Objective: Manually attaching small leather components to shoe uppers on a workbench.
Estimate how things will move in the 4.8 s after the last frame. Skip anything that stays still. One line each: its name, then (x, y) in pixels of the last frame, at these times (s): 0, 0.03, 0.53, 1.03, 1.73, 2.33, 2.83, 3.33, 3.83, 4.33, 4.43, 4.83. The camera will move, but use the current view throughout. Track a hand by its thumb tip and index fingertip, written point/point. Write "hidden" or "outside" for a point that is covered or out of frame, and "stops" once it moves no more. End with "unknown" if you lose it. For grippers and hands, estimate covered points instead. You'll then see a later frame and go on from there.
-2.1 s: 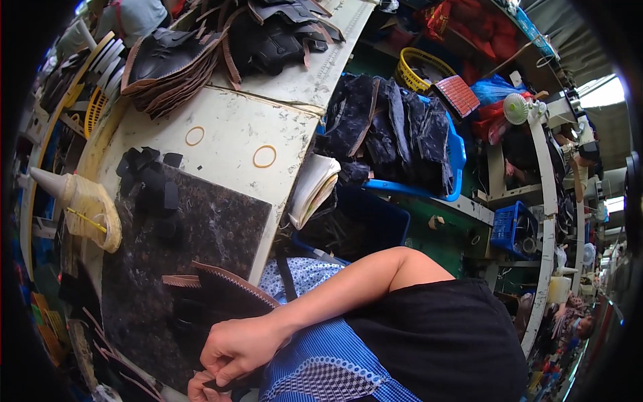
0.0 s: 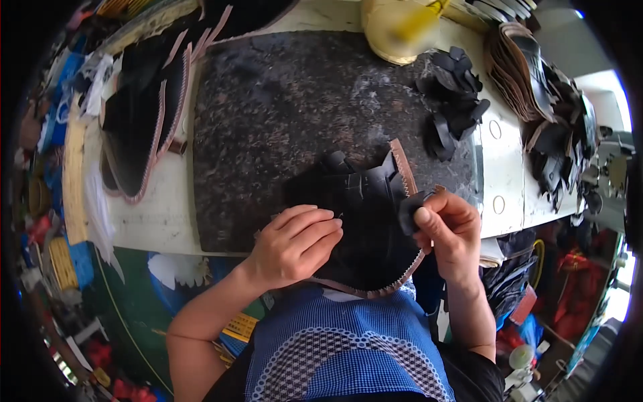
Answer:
stack of black shoe uppers: (362, 236) (360, 236) (362, 232) (360, 223) (362, 230) (382, 230) (513, 79) (521, 73) (525, 68) stops
small black leather patch: (412, 213) (399, 213) (364, 197) (362, 205) (360, 200) hidden hidden hidden hidden hidden hidden hidden
black shoe upper with brown trim: (131, 136) (131, 136) (131, 136) (131, 136) (131, 136) hidden hidden (140, 140) (264, 146) (348, 213) stops
small black leather patch: hidden hidden hidden hidden hidden hidden hidden hidden hidden (447, 118) (502, 96) (384, 237)
left hand: (327, 240)/(333, 233) (328, 241)/(333, 234) (337, 242)/(347, 208) (339, 246)/(345, 218) (337, 241)/(343, 207) (335, 234)/(350, 193) (204, 204)/(180, 172) (151, 195)/(129, 163) (305, 228)/(319, 204) (438, 197)/(443, 147) (440, 199)/(443, 147) (383, 223)/(374, 226)
right hand: (413, 212)/(412, 220) (402, 210)/(403, 218) (372, 197)/(375, 211) (369, 202)/(372, 215) (371, 198)/(378, 211) (436, 236)/(438, 226) (565, 120)/(565, 106) (548, 116)/(540, 116) (467, 145)/(470, 138) (460, 119)/(459, 119) (509, 107)/(506, 106) (395, 238)/(398, 214)

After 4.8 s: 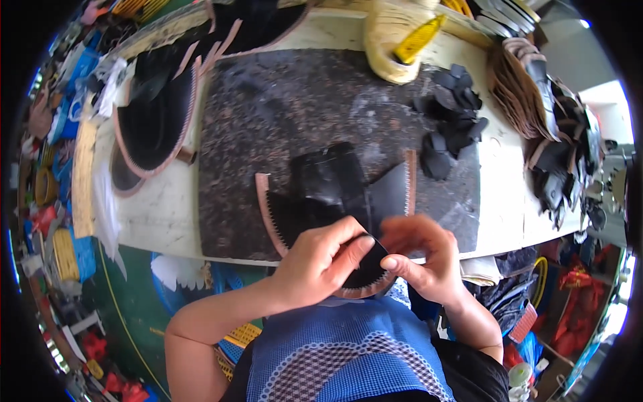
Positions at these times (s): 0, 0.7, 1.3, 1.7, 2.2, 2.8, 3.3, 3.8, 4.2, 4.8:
black shoe upper with brown trim: (337, 216) (340, 233) (345, 234) (343, 231) (409, 230) (409, 230) (409, 230) (409, 230) (409, 230) hidden
small black leather patch: (372, 256) (340, 192) (338, 198) (339, 185) (347, 184) hidden hidden hidden hidden hidden
black shoe upper with brown trim: (156, 116) (156, 116) (156, 116) (156, 116) (147, 121) (324, 238) (351, 236) (351, 236) (351, 236) (341, 246)
small black leather patch: hidden hidden hidden hidden hidden hidden (432, 153) (441, 165) (363, 166) (338, 199)
left hand: (370, 242)/(362, 244) (320, 220)/(321, 202) (320, 221)/(316, 212) (317, 212)/(314, 198) (189, 101)/(162, 87) (270, 229)/(256, 197) (410, 161)/(443, 146) (442, 165)/(442, 161) (369, 185)/(366, 182) (316, 227)/(316, 201)
right hand: (381, 258)/(387, 233) (346, 183)/(350, 193) (340, 185)/(349, 196) (357, 177)/(352, 171) (416, 167)/(410, 155) (457, 174)/(458, 164) (429, 172)/(433, 162) (461, 161)/(456, 159) (415, 183)/(415, 166) (345, 188)/(349, 195)

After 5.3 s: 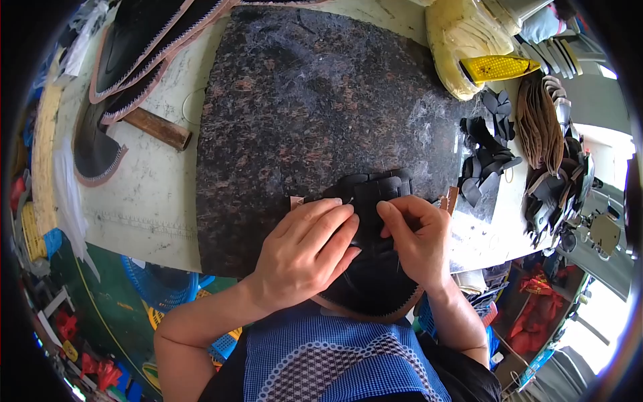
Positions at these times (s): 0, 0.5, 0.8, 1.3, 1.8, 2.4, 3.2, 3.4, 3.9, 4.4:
black shoe upper with brown trim: (367, 261) (371, 265) (366, 260) (386, 240) (386, 240) (386, 240) hidden hidden hidden hidden
small black leather patch: (369, 213) (368, 207) (369, 207) (383, 196) hidden hidden hidden hidden hidden hidden
black shoe upper with brown trim: (136, 40) (136, 40) (136, 40) (140, 29) (305, 189) (351, 251) (366, 261) (364, 266) (368, 266) (370, 267)
small black leather patch: hidden hidden hidden hidden (463, 185) (463, 185) (415, 222) (364, 217) (366, 222) (368, 213)
left hand: (348, 249)/(352, 223) (348, 246)/(346, 221) (347, 244)/(354, 209) (149, 73)/(129, 51) (324, 317)/(340, 320) (442, 179)/(483, 167) (341, 252)/(353, 237) (339, 245)/(346, 230) (344, 254)/(344, 237) (343, 251)/(341, 234)
right hand: (382, 207)/(380, 213) (378, 202)/(394, 209) (390, 210)/(388, 195) (483, 212)/(475, 205) (477, 198)/(481, 190) (462, 200)/(469, 195) (423, 237)/(417, 239) (381, 222)/(382, 224) (376, 216)/(378, 221) (388, 207)/(384, 202)

